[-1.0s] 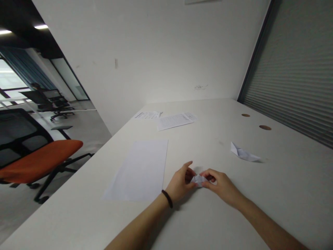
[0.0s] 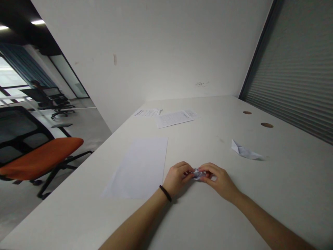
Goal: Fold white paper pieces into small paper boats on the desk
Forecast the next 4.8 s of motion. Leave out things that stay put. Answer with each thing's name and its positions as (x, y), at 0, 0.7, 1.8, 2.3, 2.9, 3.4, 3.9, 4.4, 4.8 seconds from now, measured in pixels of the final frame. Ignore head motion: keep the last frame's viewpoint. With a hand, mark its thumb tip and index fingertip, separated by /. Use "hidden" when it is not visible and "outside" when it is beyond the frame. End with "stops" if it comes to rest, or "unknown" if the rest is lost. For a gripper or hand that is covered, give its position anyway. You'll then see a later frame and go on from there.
small white paper boat: (198, 174) (197, 167) (197, 174) (197, 170) (196, 172) (200, 169) (229, 151) stops
left hand: (195, 174)/(196, 174) (182, 165)/(181, 167) (196, 180)/(198, 169) (186, 171)/(188, 170) (185, 175)/(186, 165) (181, 167)/(182, 164) (180, 167)/(183, 166) (178, 165)/(181, 164) (175, 165)/(178, 160)
right hand: (200, 176)/(200, 174) (212, 167)/(212, 168) (202, 179)/(203, 174) (208, 171)/(210, 175) (210, 174)/(206, 168) (215, 169)/(216, 171) (240, 155)/(239, 157) (237, 155)/(237, 153) (236, 154)/(235, 153)

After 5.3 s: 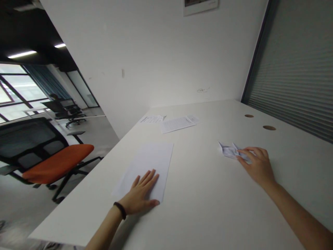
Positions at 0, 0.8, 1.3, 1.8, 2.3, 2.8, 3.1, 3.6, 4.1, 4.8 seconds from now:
white paper sheet: (148, 167) (148, 167) (146, 172) (148, 168) (172, 171) (195, 172) (197, 178) (195, 169) stops
left hand: (157, 202)/(157, 175) (151, 211)/(152, 180) (143, 204)/(150, 189) (143, 194)/(145, 193) (153, 189)/(166, 185) (173, 185)/(183, 171) (171, 184)/(182, 177) (173, 179)/(176, 178) (173, 182)/(178, 177) (174, 171)/(176, 168)
right hand: (237, 155)/(238, 151) (153, 209)/(157, 182) (153, 213)/(155, 186) (166, 183)/(159, 183) (209, 181)/(201, 180) (222, 181)/(213, 183) (223, 183)/(215, 182) (222, 179)/(221, 183) (222, 179)/(220, 183) (220, 173)/(217, 169)

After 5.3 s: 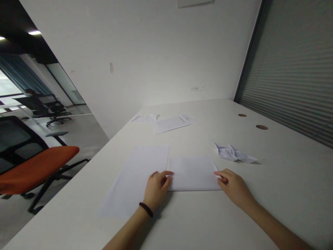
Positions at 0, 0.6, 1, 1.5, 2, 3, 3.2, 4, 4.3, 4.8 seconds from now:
left hand: (171, 176)/(173, 175) (170, 183)/(176, 179) (171, 182)/(177, 179) stops
right hand: (219, 178)/(213, 174) (218, 178)/(211, 174) (218, 178)/(210, 173) (218, 178)/(210, 173) (218, 178)/(211, 172) (218, 178)/(211, 172) (205, 210)/(196, 186) (222, 200)/(215, 191) (215, 210)/(206, 191) (212, 199)/(205, 193)

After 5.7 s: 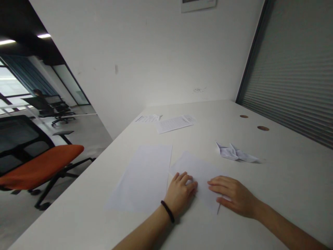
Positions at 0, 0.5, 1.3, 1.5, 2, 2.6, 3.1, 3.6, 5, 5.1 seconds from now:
left hand: (195, 190)/(199, 186) (199, 198)/(198, 188) (194, 195)/(197, 187) (198, 200)/(201, 194) (198, 202)/(204, 190) (213, 228)/(212, 194) (208, 208)/(206, 182) (187, 187)/(188, 189) (185, 183)/(189, 180) (185, 183)/(189, 181)
right hand: (217, 201)/(208, 191) (218, 194)/(214, 194) (209, 177)/(210, 182) (211, 176)/(211, 181) (215, 175)/(215, 178) (215, 176)/(215, 178) (214, 175)/(214, 179) (221, 188)/(215, 184) (215, 175)/(210, 171) (215, 176)/(209, 171)

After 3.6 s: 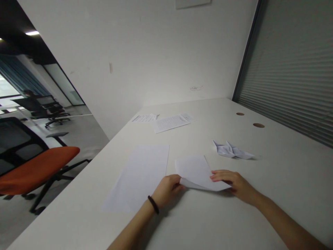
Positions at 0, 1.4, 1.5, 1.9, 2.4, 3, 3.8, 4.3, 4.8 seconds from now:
left hand: (184, 186)/(186, 188) (183, 181)/(187, 179) (183, 181)/(187, 179) (184, 182)/(188, 179) (183, 185)/(184, 177) (184, 188)/(188, 183) (182, 185)/(189, 183) (191, 181)/(187, 165) (193, 181)/(185, 164)
right hand: (218, 185)/(212, 182) (212, 173)/(207, 169) (212, 173)/(206, 169) (212, 174)/(206, 169) (212, 174)/(207, 169) (212, 174)/(206, 169) (217, 176)/(207, 170) (205, 180)/(207, 168) (205, 185)/(208, 166)

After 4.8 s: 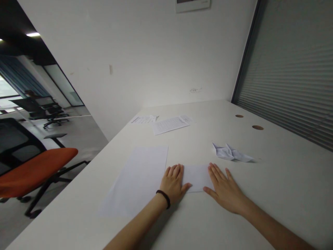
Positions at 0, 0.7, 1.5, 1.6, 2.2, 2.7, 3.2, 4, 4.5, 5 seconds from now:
white paper sheet: (196, 178) (192, 191) (183, 169) (189, 174) (190, 178) (189, 179) (189, 179) (189, 179) (189, 183) (189, 184)
left hand: (192, 184)/(184, 167) (181, 174)/(181, 167) (173, 171)/(171, 162) (168, 175)/(160, 156) (202, 215)/(202, 198) (203, 234)/(205, 195) unknown
right hand: (204, 188)/(208, 169) (190, 182)/(184, 174) (199, 173)/(197, 176) (206, 183)/(202, 186) (211, 176)/(211, 181) (207, 175)/(205, 175) (206, 175)/(206, 176) (205, 183)/(203, 168) (200, 190)/(195, 175) unknown

